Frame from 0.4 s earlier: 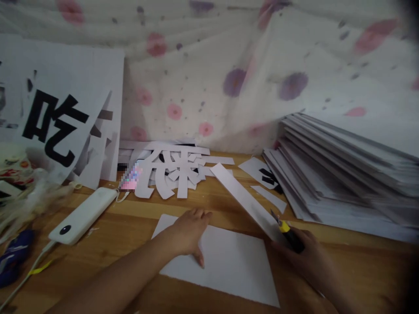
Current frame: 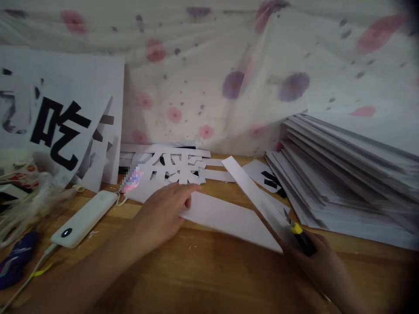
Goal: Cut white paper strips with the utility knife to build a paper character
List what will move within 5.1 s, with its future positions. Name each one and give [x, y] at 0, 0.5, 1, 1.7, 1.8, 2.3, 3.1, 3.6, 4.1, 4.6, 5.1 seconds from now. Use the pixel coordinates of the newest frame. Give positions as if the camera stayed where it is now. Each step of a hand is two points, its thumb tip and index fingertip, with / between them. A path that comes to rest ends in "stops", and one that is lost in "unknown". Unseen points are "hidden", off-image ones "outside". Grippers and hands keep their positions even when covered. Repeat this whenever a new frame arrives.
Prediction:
black and yellow utility knife: [302, 238] [277, 251] [243, 275] [267, 283] [272, 254] [280, 237] stops
long white paper strip: [261, 199] [225, 212] [190, 264] [190, 274] [199, 276] [202, 276] [199, 276] [200, 277] [200, 278] [198, 274] [198, 275]
wide white paper sheet: [226, 218] [200, 258] [194, 248] stops
left hand: [176, 213]/[200, 193] [147, 246]/[146, 226] [122, 250]/[118, 235] [160, 286]/[169, 255] [177, 300]/[189, 269] [182, 282]/[191, 259] [183, 283]/[189, 260] unknown
right hand: [283, 237]/[292, 230] [262, 252]/[263, 236] [242, 288]/[229, 258] [258, 288]/[246, 258] [259, 262]/[256, 249] [256, 252]/[252, 231] [253, 300]/[242, 264] outside unknown

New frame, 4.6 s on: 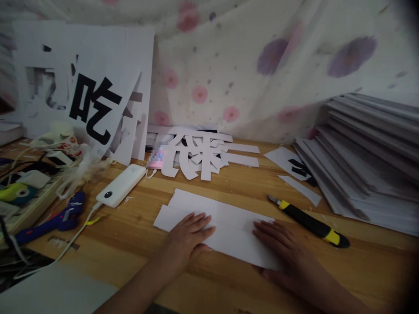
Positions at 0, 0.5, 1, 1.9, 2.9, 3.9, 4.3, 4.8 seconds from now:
left hand: [211, 248]/[215, 230] [211, 247]/[215, 230] [198, 245]/[216, 230] stops
right hand: [264, 268]/[252, 232] [264, 266]/[252, 232] [278, 271]/[260, 232] [282, 271]/[262, 247] stops

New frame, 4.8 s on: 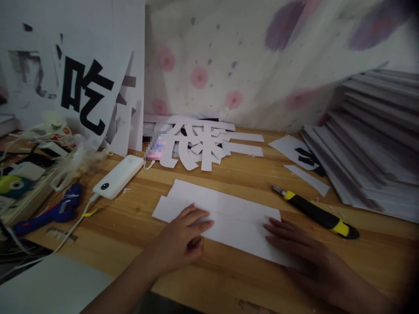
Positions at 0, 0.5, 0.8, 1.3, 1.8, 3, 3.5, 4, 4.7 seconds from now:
black and yellow utility knife: [316, 214] [316, 214] [316, 214] [316, 214] [316, 214] [316, 214] [316, 214] [304, 205] [201, 194]
left hand: [197, 239]/[217, 225] [198, 240]/[217, 222] [179, 226]/[215, 218] [170, 213]/[209, 214] [178, 226]/[211, 218] [228, 277]/[231, 230] [221, 261]/[229, 229] [213, 242]/[228, 229] [211, 239]/[228, 230]
right hand: [284, 263]/[264, 237] [286, 263]/[266, 240] [288, 254]/[266, 241] [289, 256]/[267, 239] [286, 264]/[268, 239] [283, 253]/[264, 240] [285, 250]/[269, 239] [296, 206]/[300, 196] [200, 192]/[195, 190]

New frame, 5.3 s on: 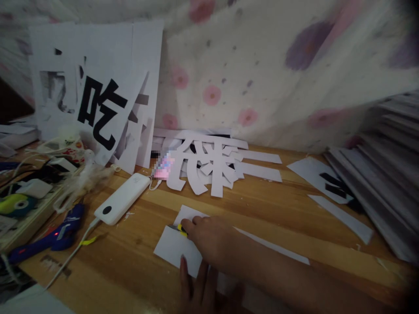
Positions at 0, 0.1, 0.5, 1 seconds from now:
black and yellow utility knife: [187, 232] [186, 231] [188, 230] [196, 234]
left hand: [219, 286]/[238, 281] [219, 286]/[237, 281] [234, 286]/[243, 280] [228, 289]/[243, 281]
right hand: [192, 237]/[187, 234] [193, 237]/[188, 233] [199, 238]/[187, 226] [210, 245]/[194, 228]

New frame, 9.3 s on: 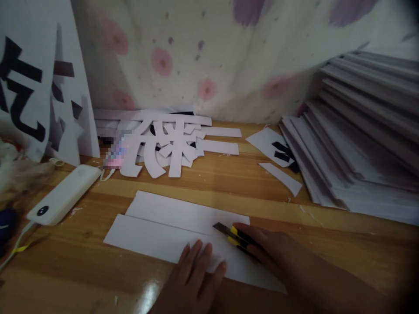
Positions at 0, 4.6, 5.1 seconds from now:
black and yellow utility knife: [247, 243] [266, 227] [187, 216]
right hand: [253, 243]/[233, 228] [293, 232]/[254, 215] [195, 221]/[180, 205]

